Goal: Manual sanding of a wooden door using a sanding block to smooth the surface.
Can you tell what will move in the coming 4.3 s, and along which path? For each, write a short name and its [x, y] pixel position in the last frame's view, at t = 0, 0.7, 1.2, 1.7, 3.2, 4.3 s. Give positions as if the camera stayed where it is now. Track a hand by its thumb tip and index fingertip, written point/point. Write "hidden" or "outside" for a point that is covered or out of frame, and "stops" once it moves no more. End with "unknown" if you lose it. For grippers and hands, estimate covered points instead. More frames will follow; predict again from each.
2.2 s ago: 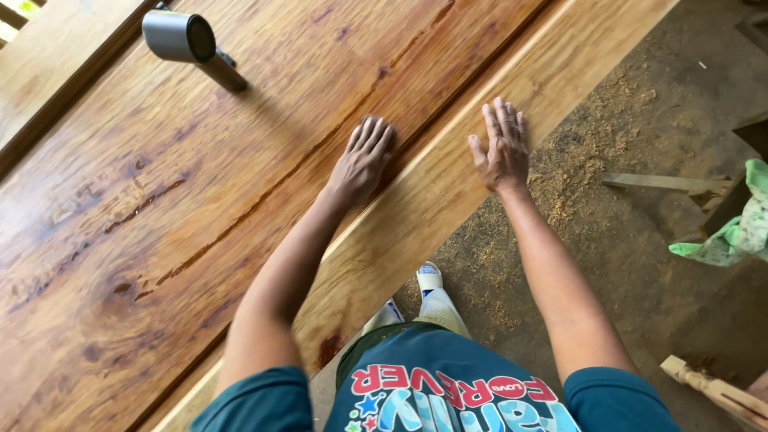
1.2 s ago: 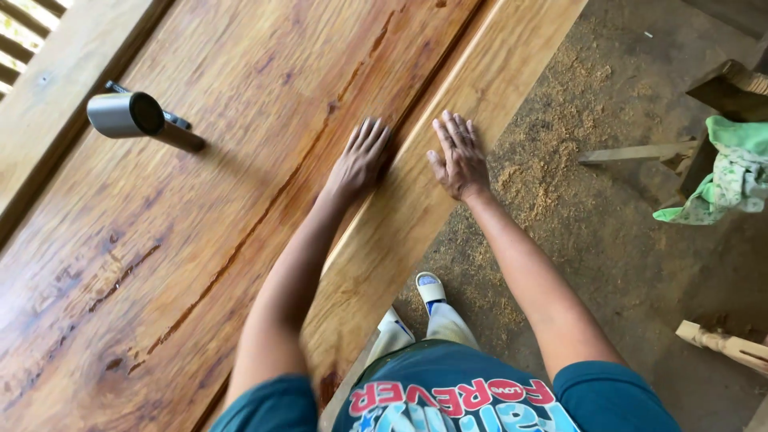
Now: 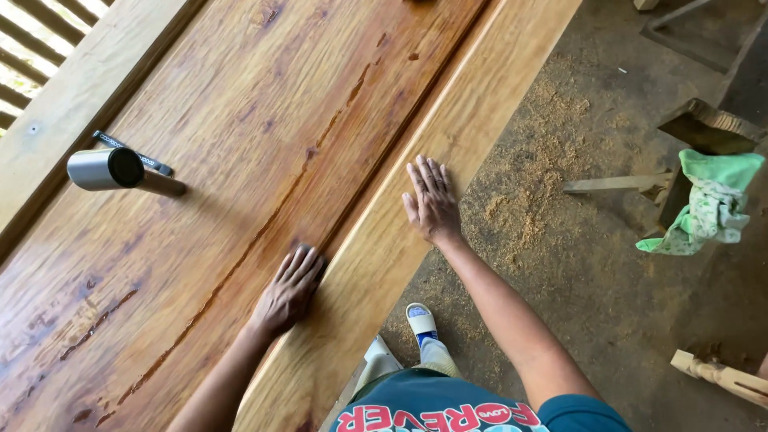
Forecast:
small gray sanding block: [305, 256] [289, 285] [345, 126] [378, 112] [388, 126] [362, 204]
left hand: [317, 279]/[324, 254] [300, 302]/[298, 274] [356, 150]/[352, 125] [383, 130]/[381, 107] [393, 144]/[394, 121] [362, 229]/[376, 207]
right hand: [408, 190]/[415, 161] [399, 191]/[405, 161] [395, 192]/[397, 161] [407, 193]/[411, 162] [416, 213]/[420, 183] [418, 206]/[428, 178]

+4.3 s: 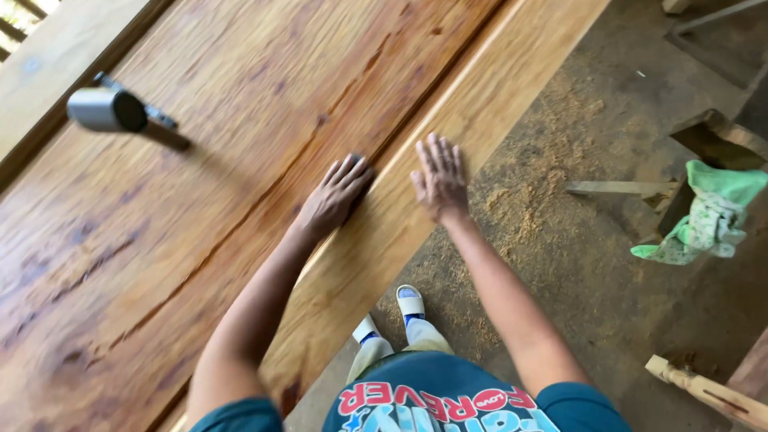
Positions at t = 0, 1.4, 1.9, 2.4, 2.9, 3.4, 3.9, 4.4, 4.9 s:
small gray sanding block: [356, 169] [285, 237] [270, 253] [347, 221] [452, 96] [352, 232] [465, 111] [341, 195] [309, 230]
left hand: [356, 195]/[370, 172] [293, 264]/[297, 236] [277, 277]/[276, 251] [346, 243]/[349, 215] [451, 127]/[458, 95] [354, 254]/[358, 226] [450, 140]/[461, 107] [346, 213]/[344, 184] [311, 252]/[316, 221]
right hand: [413, 170]/[422, 141] [330, 201]/[361, 164] [390, 137]/[403, 101] [431, 83]/[440, 66] [465, 82]/[456, 76] [449, 89]/[439, 71] [493, 72]/[480, 52] [482, 67]/[469, 48] [494, 74]/[485, 59]

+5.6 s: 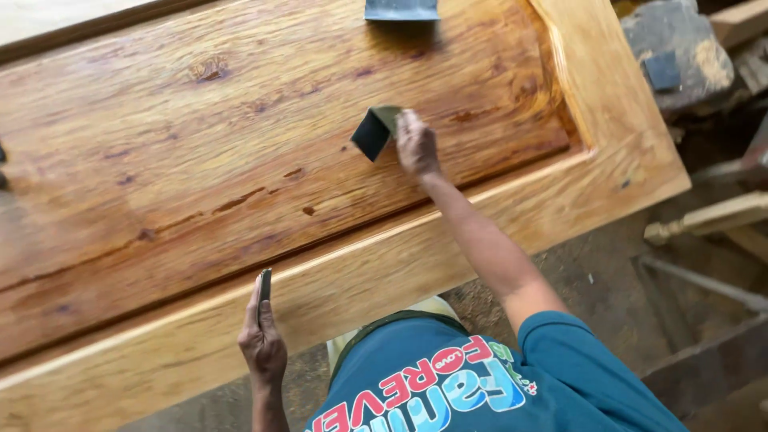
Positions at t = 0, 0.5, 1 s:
small gray sanding block: [265, 288] [349, 242] [308, 183]
folded gray sandpaper piece: [376, 130] [510, 61] [548, 18]
left hand: [268, 299]/[263, 275] [350, 250]/[343, 230] [325, 192]/[315, 169]
right hand: [393, 118]/[391, 110] [487, 66]/[463, 71] [550, 40]/[570, 27]

